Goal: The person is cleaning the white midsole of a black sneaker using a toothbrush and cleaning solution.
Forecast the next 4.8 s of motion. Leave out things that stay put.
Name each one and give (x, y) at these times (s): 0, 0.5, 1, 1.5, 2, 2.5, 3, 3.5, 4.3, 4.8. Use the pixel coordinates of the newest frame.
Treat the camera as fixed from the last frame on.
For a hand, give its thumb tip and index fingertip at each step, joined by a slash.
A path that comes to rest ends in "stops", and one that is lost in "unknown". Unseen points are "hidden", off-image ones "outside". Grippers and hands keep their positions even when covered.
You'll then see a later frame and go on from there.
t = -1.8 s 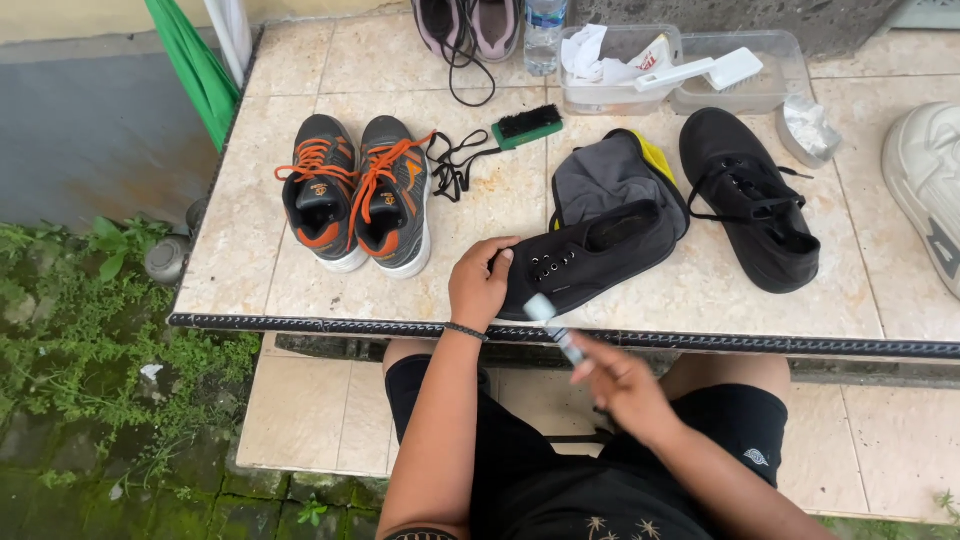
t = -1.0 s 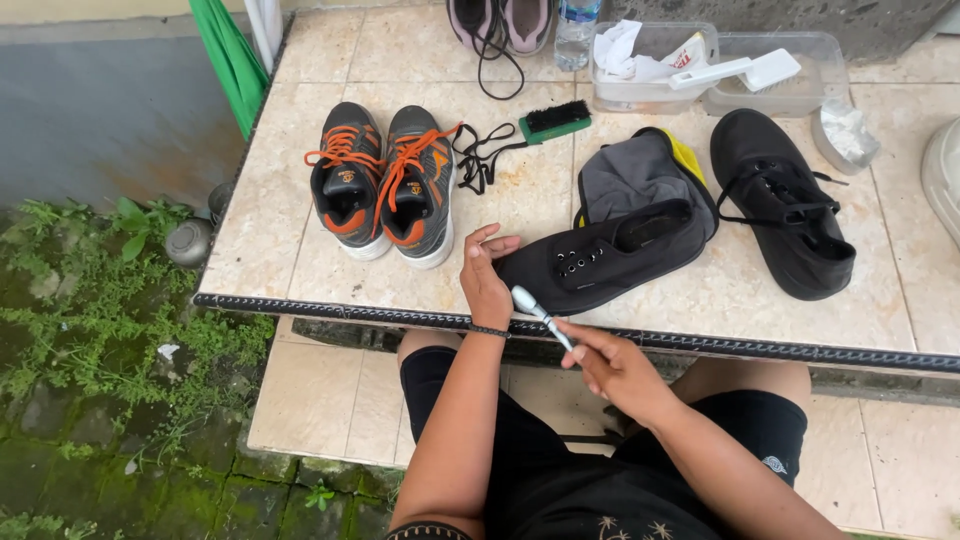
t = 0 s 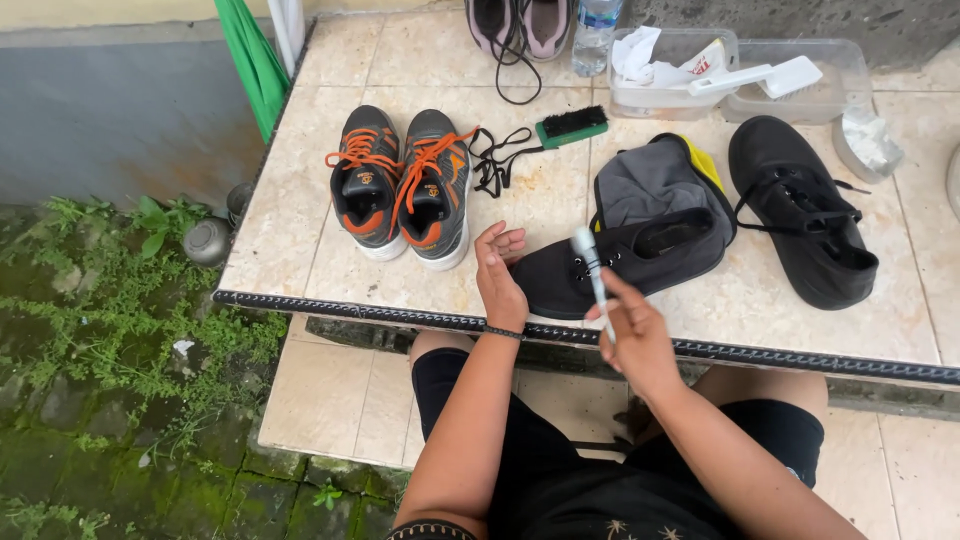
white toothbrush: (598, 288) (554, 306) (568, 301) (579, 291) (599, 288) (574, 324) (577, 329) (602, 317) (605, 338) (636, 352)
left hand: (483, 254)/(501, 226) (485, 254)/(499, 225) (483, 256)/(491, 225) (484, 256)/(494, 225) (485, 254)/(493, 224) (486, 253)/(495, 225) (482, 253)/(494, 225) (483, 254)/(494, 226) (484, 253)/(497, 228) (562, 248)/(558, 233)
right hand: (615, 310)/(604, 273) (572, 319)/(554, 287) (578, 308)/(566, 277) (591, 303)/(581, 270) (613, 310)/(604, 276) (592, 342)/(571, 314) (601, 345)/(578, 319) (629, 340)/(606, 307) (628, 353)/(604, 326) (660, 369)/(634, 341)

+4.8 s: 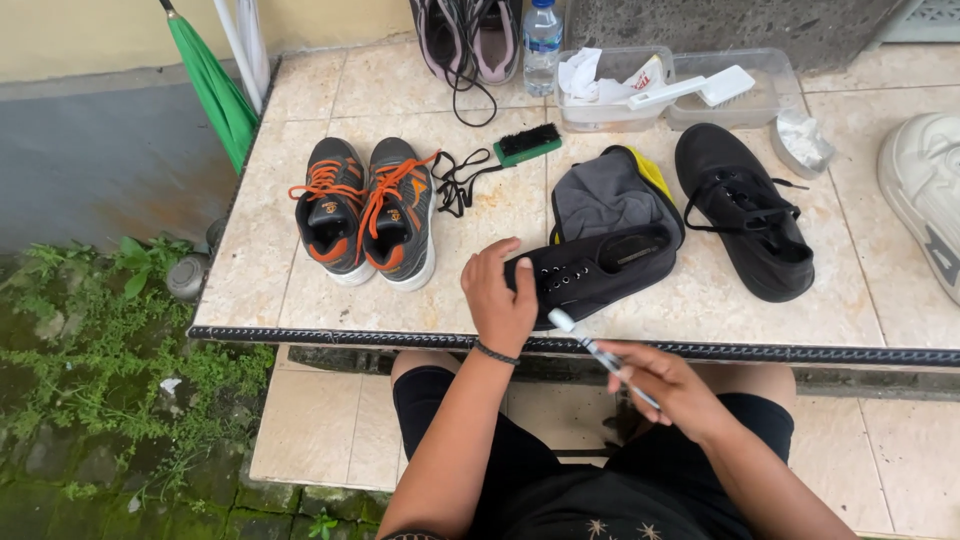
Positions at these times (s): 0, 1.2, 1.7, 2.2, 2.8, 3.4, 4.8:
black sneaker without laces: (590, 273) (616, 280) (592, 285) (589, 273) (591, 273) (599, 278) (598, 280)
white toothbrush: (603, 357) (712, 333) (633, 346) (669, 288) (668, 235) (658, 225) (639, 209)
left hand: (524, 261)/(519, 247) (605, 313)/(601, 318) (602, 302)/(590, 309) (593, 290)/(585, 289) (580, 288)/(568, 291) (593, 295)/(580, 304) (605, 293)/(607, 301)
right hand: (627, 372)/(601, 346) (715, 351)/(716, 320) (641, 365)/(632, 339) (691, 307)/(675, 279) (683, 247)/(669, 221) (677, 232)/(655, 218) (658, 230)/(644, 209)

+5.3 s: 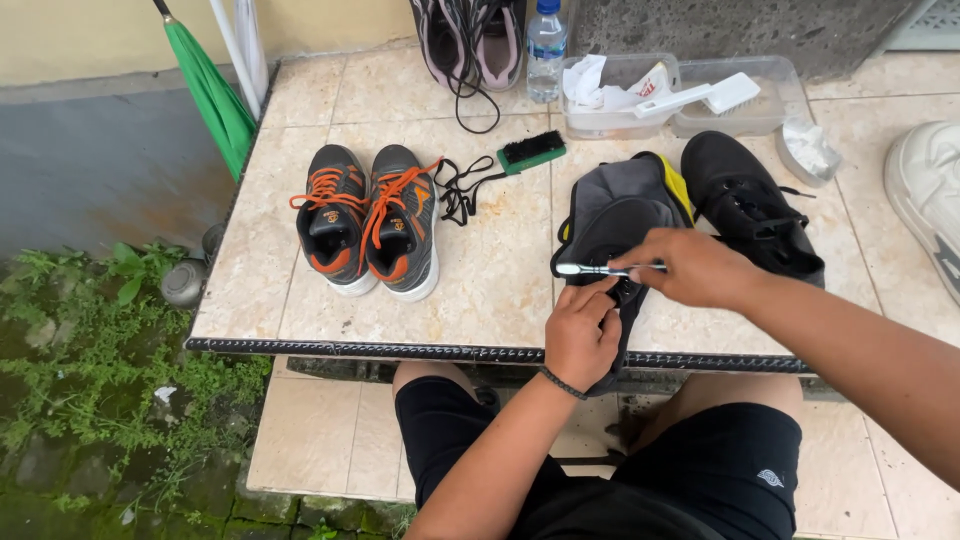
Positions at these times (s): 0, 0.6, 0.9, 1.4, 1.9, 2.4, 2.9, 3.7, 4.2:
black sneaker without laces: (610, 288) (612, 291) (611, 289) (613, 289) (613, 290) (587, 254) (574, 249) stops
white toothbrush: (615, 270) (673, 188) (624, 253) (669, 217) (652, 259) (685, 218) (646, 223) (613, 238) (624, 264)
left hand: (612, 305)/(614, 311) (612, 304)/(614, 312) (611, 302)/(614, 308) (611, 304)/(613, 310) (610, 306)/(610, 311) (578, 269)/(574, 271) (556, 250)/(548, 255) (548, 249)/(537, 263) (564, 254)/(558, 258)
right hand: (635, 280)/(617, 269) (681, 200)/(664, 192) (641, 260)/(617, 252) (689, 231)/(673, 214) (671, 276)/(655, 257) (707, 253)/(698, 213) (666, 253)/(656, 221) (634, 257)/(626, 236) (650, 287)/(638, 266)

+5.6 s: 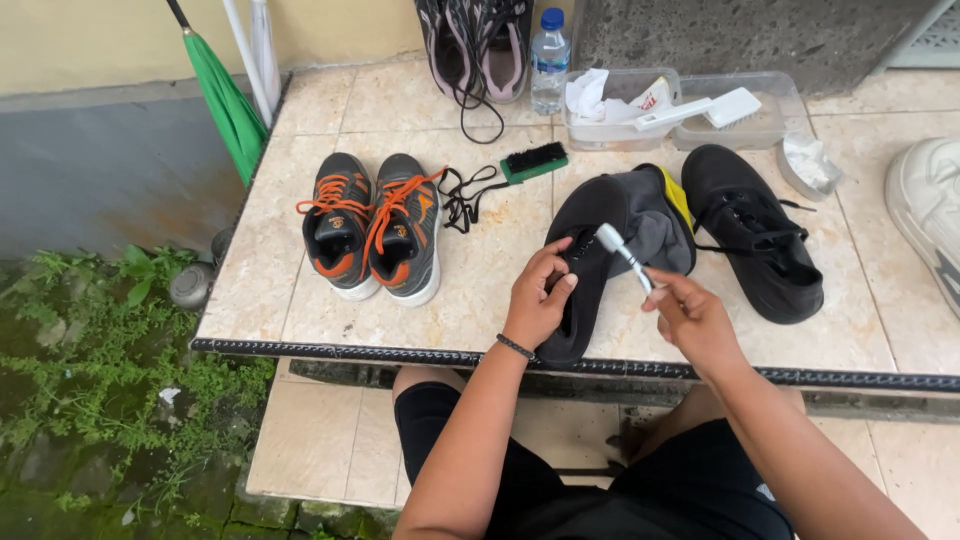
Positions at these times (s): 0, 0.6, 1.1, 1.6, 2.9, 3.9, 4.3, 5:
black sneaker without laces: (579, 270) (578, 267) (571, 264) (570, 265) (575, 264) (566, 263) (556, 260) (551, 259)
white toothbrush: (639, 272) (612, 291) (591, 312) (615, 281) (628, 256) (613, 259) (588, 323) (591, 321)
left hand: (573, 275)/(565, 280) (560, 270)/(558, 275) (545, 264)/(543, 271) (544, 266)/(543, 272) (563, 260)/(552, 268) (542, 257)/(532, 269) (529, 259)/(522, 273) (533, 255)/(523, 272)
right hand: (662, 296)/(647, 273) (631, 317)/(616, 295) (613, 333)/(596, 314) (640, 300)/(623, 281) (641, 274)/(631, 252) (628, 278)/(618, 248) (607, 340)/(591, 311) (616, 339)/(595, 314)

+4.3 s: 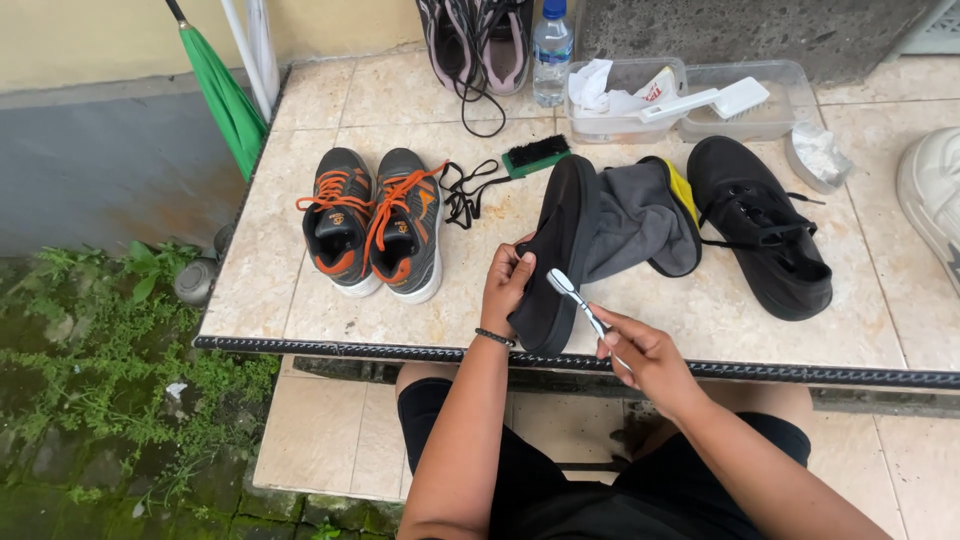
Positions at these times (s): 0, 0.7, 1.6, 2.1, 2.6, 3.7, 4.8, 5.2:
black sneaker without laces: (558, 255) (553, 254) (582, 261) (586, 261) (575, 260) stops
white toothbrush: (591, 318) (593, 317) (616, 349) (629, 332) (583, 347) (568, 348) (590, 327) (607, 303)
left hand: (532, 254)/(524, 267) (535, 250)/(525, 267) (575, 258)/(563, 263) (575, 320)/(564, 325) (516, 305)/(523, 318) (504, 296)/(525, 302) (514, 285)/(524, 298) (511, 287)/(526, 288)
right hand: (610, 336)/(594, 307) (620, 335)/(598, 309) (641, 366)/(620, 337) (645, 350)/(632, 318) (606, 367)/(587, 337) (589, 371)/(572, 337) (609, 359)/(593, 322) (621, 328)/(609, 291)

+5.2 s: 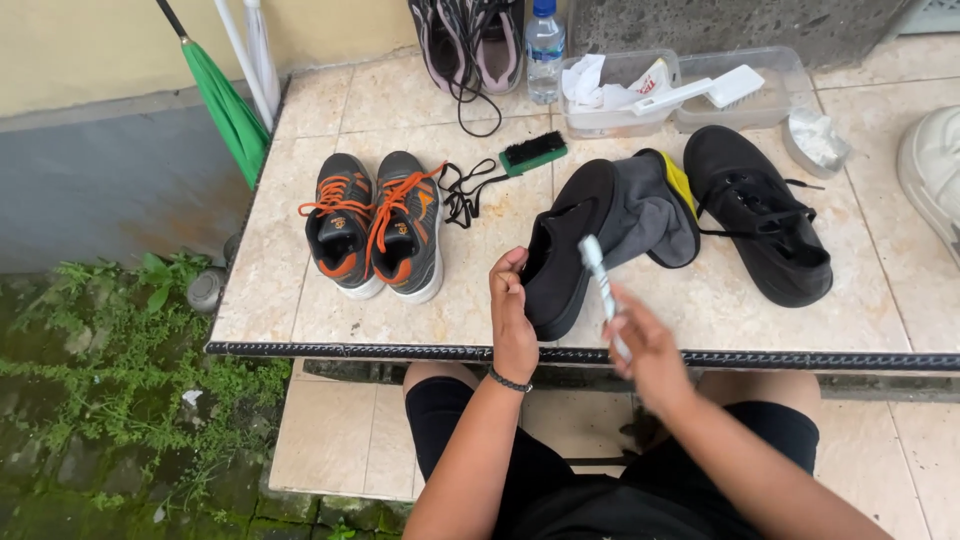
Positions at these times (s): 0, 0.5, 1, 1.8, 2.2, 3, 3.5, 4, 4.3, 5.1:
black sneaker without laces: (570, 249) (571, 251) (574, 258) (580, 265) (580, 259) (578, 235) (609, 241) (596, 257) stops
white toothbrush: (607, 297) (579, 346) (589, 342) (610, 358) (619, 355) (658, 320) (693, 266) (696, 306) (683, 322) (681, 373)
left hand: (511, 284)/(526, 284) (510, 288)/(521, 292) (510, 300)/(520, 310) (546, 327)/(542, 313) (538, 292)/(543, 301) (541, 237)/(544, 245) (617, 231)/(615, 203) (610, 243)/(605, 220) (595, 243)/(585, 223) (604, 288)/(597, 284)
right hand: (622, 322)/(609, 285) (593, 368)/(578, 332) (601, 362)/(587, 331) (624, 377)/(609, 345) (631, 378)/(619, 339) (667, 350)/(666, 308) (704, 297)/(703, 250) (709, 338)/(703, 288) (702, 354)/(686, 304) (701, 410)/(686, 345)

